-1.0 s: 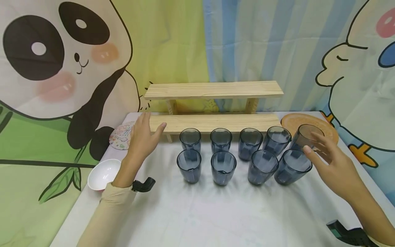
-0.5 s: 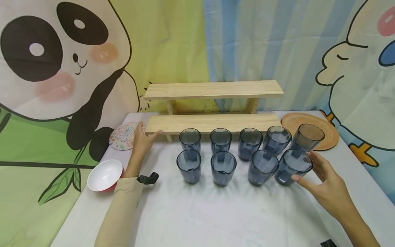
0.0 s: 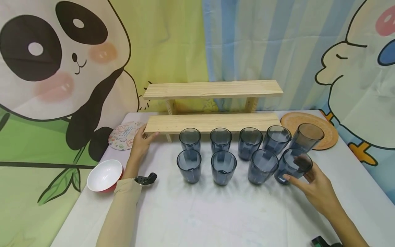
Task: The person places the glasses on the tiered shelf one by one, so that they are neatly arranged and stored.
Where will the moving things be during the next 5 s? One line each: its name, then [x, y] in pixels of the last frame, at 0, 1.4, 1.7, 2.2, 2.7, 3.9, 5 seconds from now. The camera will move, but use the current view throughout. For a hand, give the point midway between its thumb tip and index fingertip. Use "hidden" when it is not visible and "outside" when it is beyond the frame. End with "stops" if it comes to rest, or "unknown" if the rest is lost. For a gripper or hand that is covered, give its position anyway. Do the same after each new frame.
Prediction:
blue translucent glass: [293, 166] [311, 131] [301, 97] [282, 69] [276, 72] stops
right hand: [291, 165] [307, 130] [298, 96] [278, 66] [271, 68] [306, 103] [260, 168]

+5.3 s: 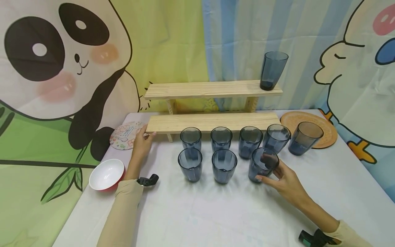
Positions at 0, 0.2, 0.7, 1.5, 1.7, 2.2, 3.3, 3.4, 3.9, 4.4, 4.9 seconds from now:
blue translucent glass: [263, 165] [263, 165] [267, 162] [267, 100] [260, 89] [250, 72] [247, 71] stops
right hand: [260, 166] [260, 166] [263, 164] [264, 102] [257, 91] [245, 75] [243, 66] [244, 66] [248, 70] [243, 110] [230, 162]

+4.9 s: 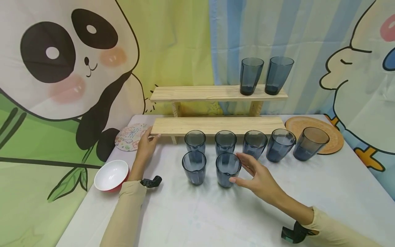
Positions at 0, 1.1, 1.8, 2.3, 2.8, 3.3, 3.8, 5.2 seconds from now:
blue translucent glass: [228, 170] [229, 170] [235, 111] [225, 77] stops
right hand: [233, 165] [225, 172] [230, 114] [222, 79] [220, 76] [220, 74] [224, 78] [193, 167]

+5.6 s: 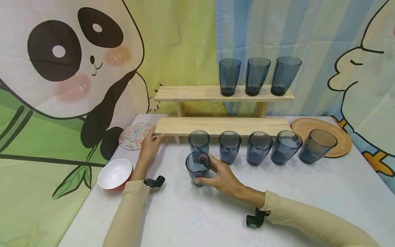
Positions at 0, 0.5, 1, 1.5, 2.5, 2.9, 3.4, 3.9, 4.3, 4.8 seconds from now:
blue translucent glass: [198, 169] [198, 168] [196, 139] [197, 89] [201, 77] stops
right hand: [195, 169] [195, 168] [193, 139] [194, 89] [196, 71] [200, 71] [213, 89] [304, 107] [324, 134] [315, 147]

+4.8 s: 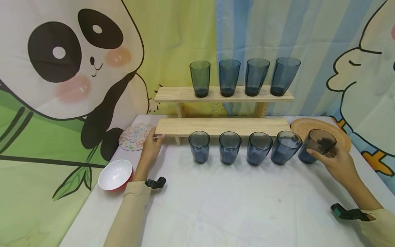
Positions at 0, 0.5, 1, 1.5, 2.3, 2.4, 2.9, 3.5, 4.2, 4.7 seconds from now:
blue translucent glass: [317, 145] [319, 139] [307, 111] [244, 105] [180, 83] [178, 80] [172, 76] [172, 80] stops
right hand: [315, 147] [317, 141] [303, 112] [240, 105] [176, 79] [176, 74] [170, 69] [170, 72] [187, 104] [278, 127]

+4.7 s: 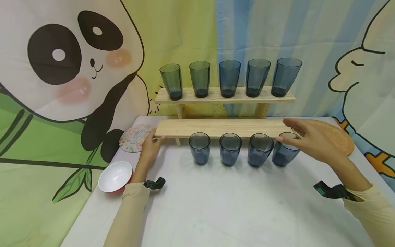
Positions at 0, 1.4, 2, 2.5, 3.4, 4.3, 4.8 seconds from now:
blue translucent glass: [286, 150] [291, 118] [288, 116] stops
blue translucent glass: [260, 150] [260, 150] [260, 150] [260, 150] [260, 149] [264, 135] [256, 116]
right hand: [279, 129] [289, 121] [285, 117] [294, 112] [257, 148] [260, 134] [252, 115]

